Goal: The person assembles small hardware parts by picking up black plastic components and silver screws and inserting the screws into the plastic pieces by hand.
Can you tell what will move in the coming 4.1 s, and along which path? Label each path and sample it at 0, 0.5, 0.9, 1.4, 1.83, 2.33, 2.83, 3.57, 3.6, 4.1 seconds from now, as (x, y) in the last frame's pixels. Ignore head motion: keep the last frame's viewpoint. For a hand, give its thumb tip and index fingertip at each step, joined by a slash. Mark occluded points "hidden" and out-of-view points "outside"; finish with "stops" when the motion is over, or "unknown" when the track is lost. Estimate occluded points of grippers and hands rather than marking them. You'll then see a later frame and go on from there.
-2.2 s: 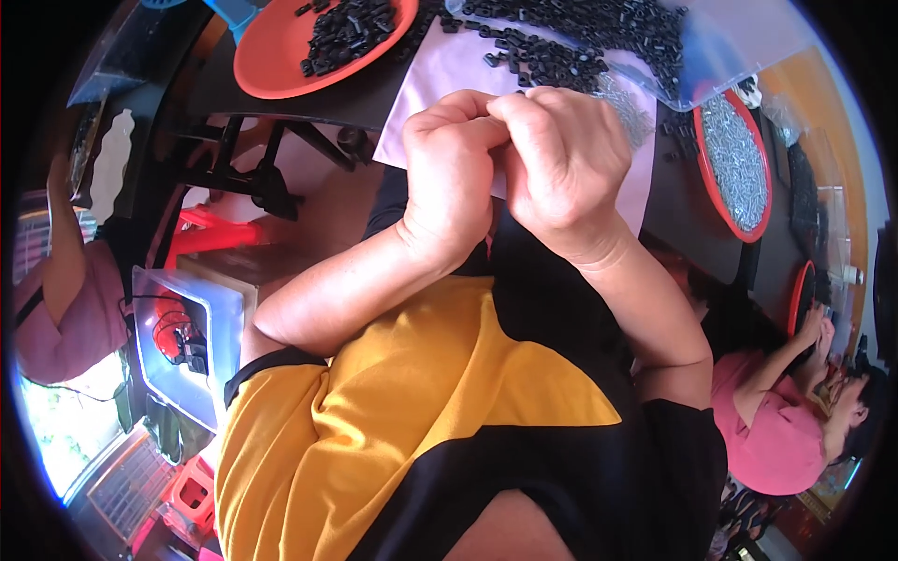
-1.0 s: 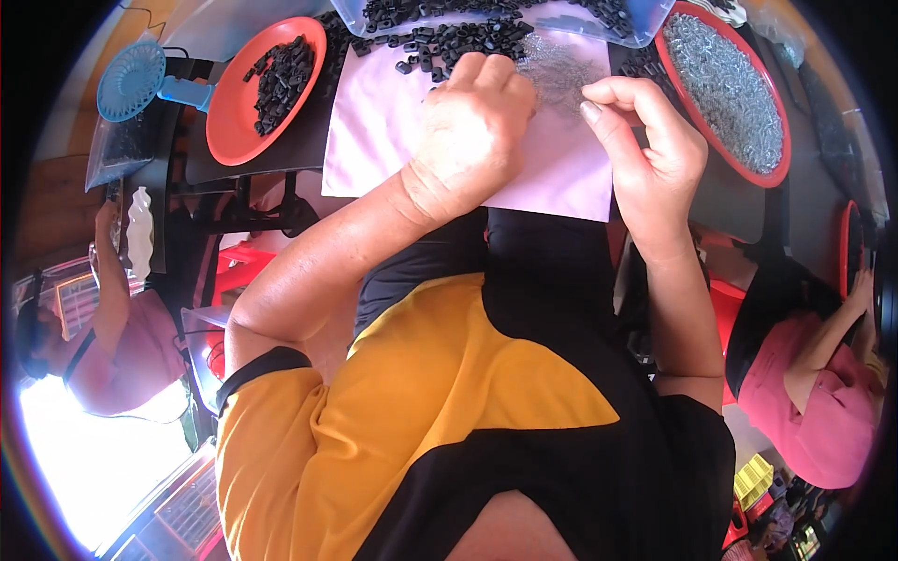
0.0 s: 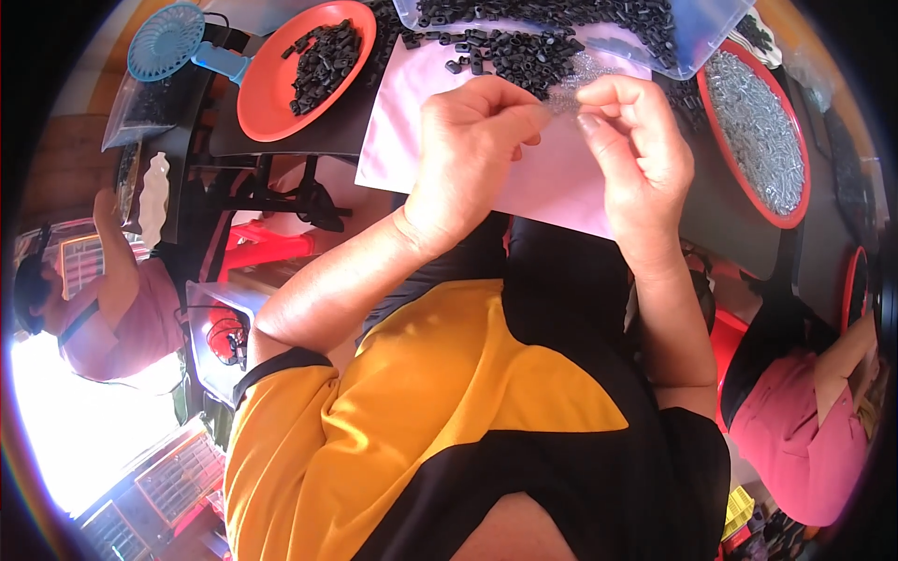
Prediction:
small black plastic clip piece: hidden hidden (485, 79) (523, 120) (516, 123) (466, 98) (422, 63) (481, 72) (487, 73) (497, 92)
small silver screw: (577, 109) (589, 114) (533, 98) (518, 107) hidden hidden hidden hidden hidden hidden
left hand: (537, 110)/(539, 114) (465, 75)/(444, 64) (472, 78)/(475, 79) (513, 120)/(520, 131) (504, 122)/(515, 134) (449, 99)/(467, 109) (406, 66)/(428, 68) (464, 72)/(477, 69) (471, 77)/(483, 76) (489, 97)/(497, 97)
right hand: (588, 118)/(590, 95) (600, 121)/(604, 104) (545, 96)/(546, 76) (526, 97)/(525, 78) (514, 109)/(515, 92) (487, 45)/(476, 43) (488, 58)/(478, 53) (503, 79)/(501, 73) (514, 66)/(508, 62) (511, 80)/(499, 72)

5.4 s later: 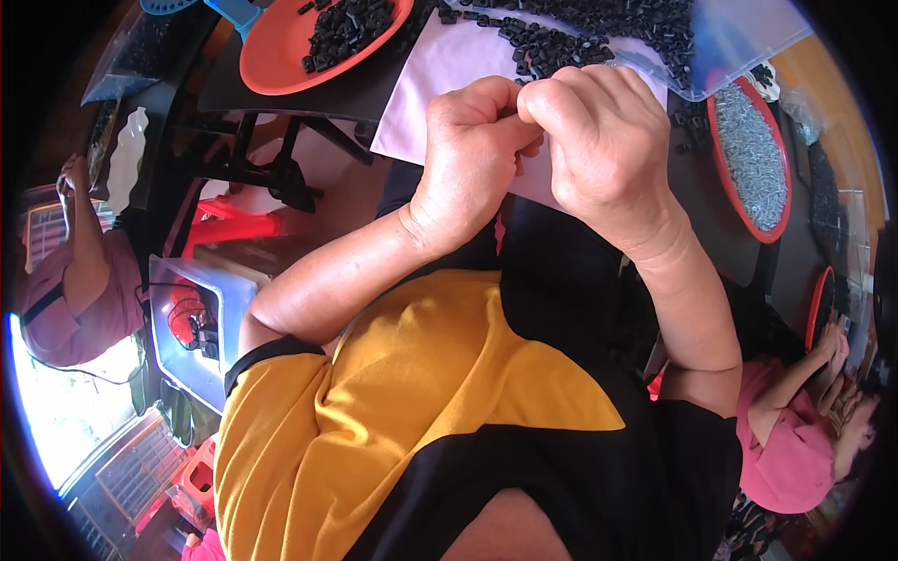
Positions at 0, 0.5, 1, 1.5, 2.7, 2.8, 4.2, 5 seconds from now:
small black plastic clip piece: hidden hidden hidden (524, 110) (537, 112) (532, 116) hidden (534, 139)
left hand: (543, 115)/(542, 123) (489, 115)/(504, 106) (470, 111)/(487, 105) (502, 109)/(522, 111) (523, 116)/(536, 119) (521, 117)/(530, 119) (513, 126)/(529, 132) (524, 132)/(534, 143)
right hand: (538, 118)/(551, 114) (493, 131)/(506, 115) (468, 124)/(487, 106) (532, 123)/(524, 91) (556, 129)/(545, 105) (558, 126)/(540, 104) (514, 143)/(516, 122) (566, 131)/(545, 125)

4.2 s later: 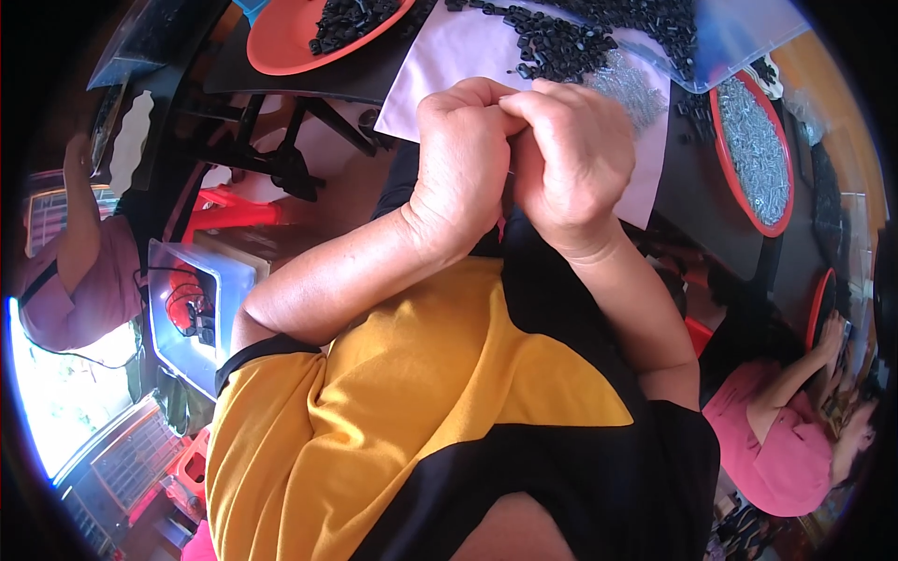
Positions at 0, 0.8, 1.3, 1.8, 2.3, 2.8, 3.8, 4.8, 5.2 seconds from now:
left hand: (518, 109)/(534, 115) (529, 114)/(538, 126) (533, 121)/(537, 126) (529, 127)/(532, 132) (522, 119)/(527, 122) (477, 110)/(494, 105) outside (576, 123)/(590, 111) (576, 118)/(587, 108)
right hand: (518, 124)/(520, 101) (570, 114)/(549, 105) (566, 104)/(546, 96) (539, 134)/(537, 129) (531, 112)/(524, 102) (476, 122)/(478, 102) (620, 94)/(620, 84) (638, 126)/(649, 121) (648, 132)/(656, 125)

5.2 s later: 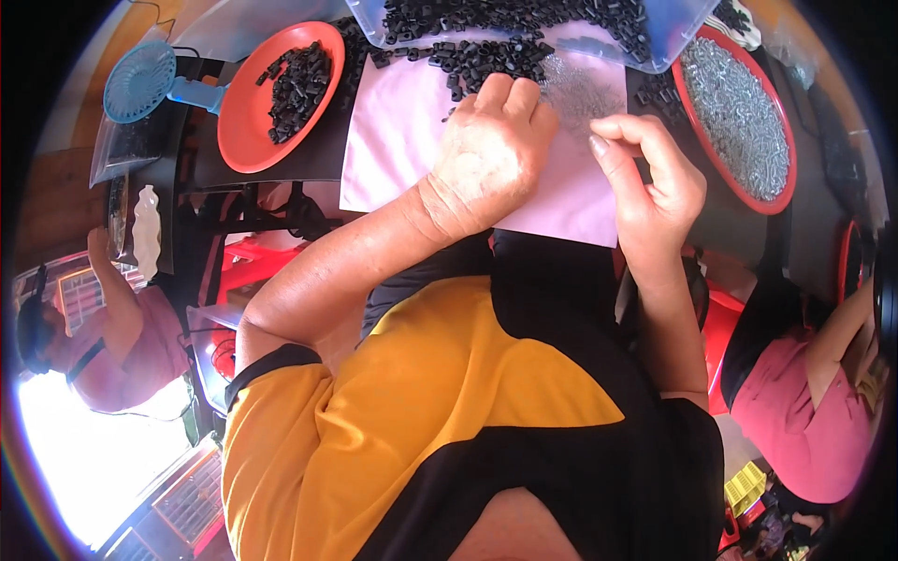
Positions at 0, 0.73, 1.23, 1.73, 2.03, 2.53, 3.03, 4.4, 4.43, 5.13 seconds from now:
left hand: (530, 139)/(537, 127) (505, 118)/(510, 132) (427, 115)/(437, 112) (484, 273)/(484, 271) (492, 295)/(490, 294) (456, 144)/(453, 134) (564, 146)/(568, 138) (563, 140)/(568, 135) (562, 139)/(567, 134) (556, 135)/(562, 130)
right hand: (601, 138)/(605, 130) (534, 134)/(528, 122) (557, 114)/(567, 102) (610, 268)/(631, 250) (604, 306)/(618, 299) (605, 160)/(598, 146) (636, 149)/(643, 142) (629, 144)/(634, 133) stops

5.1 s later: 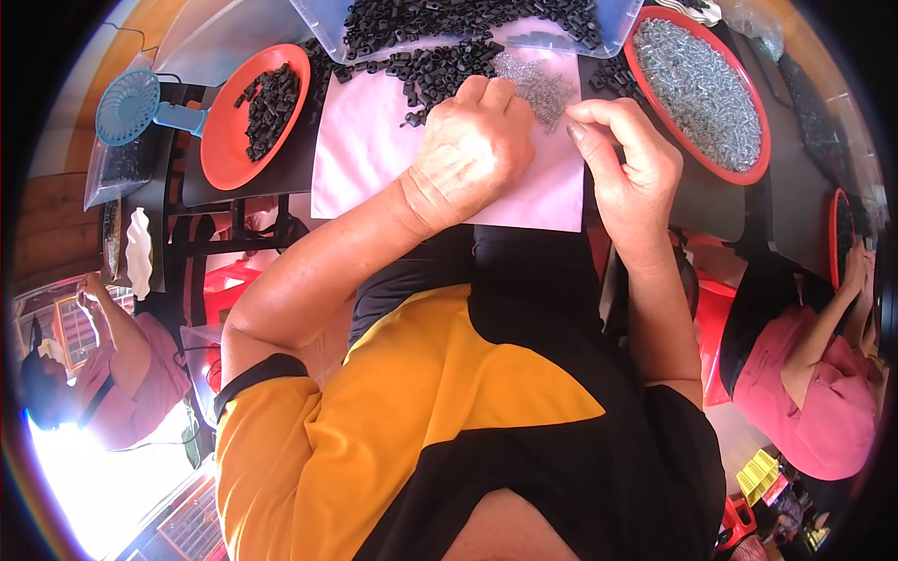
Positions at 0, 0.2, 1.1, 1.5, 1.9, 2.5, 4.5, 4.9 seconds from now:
left hand: (512, 130)/(515, 123) (520, 134)/(516, 128) (392, 84)/(396, 61) (407, 86)/(411, 56) (394, 64)/(401, 36) (400, 60)/(406, 44) (395, 92)/(415, 87) (388, 95)/(406, 88)
right hand: (579, 127)/(581, 116) (562, 127)/(560, 113) (543, 58)/(544, 51) (540, 57)/(538, 49) (544, 42)/(543, 35) (553, 42)/(550, 34) (452, 69)/(441, 68) (454, 75)/(448, 69)

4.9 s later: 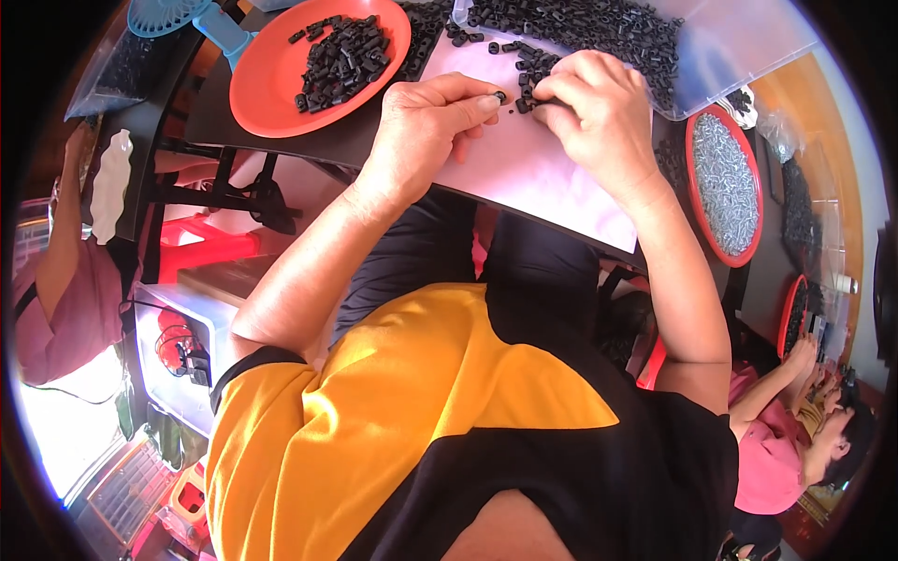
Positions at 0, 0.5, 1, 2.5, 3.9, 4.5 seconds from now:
small black plastic clip piece: (500, 97) (499, 97) (520, 80) (547, 101) (557, 126) hidden
left hand: (489, 101)/(503, 100) (491, 100)/(495, 99) (512, 80)/(517, 83) (536, 105)/(536, 105) (546, 137)/(546, 137) (496, 149)/(514, 136)
right hand: (547, 105)/(546, 99) (538, 108)/(540, 102) (551, 85)/(560, 86) (564, 97)/(553, 88) (563, 127)/(561, 116) (500, 155)/(517, 130)

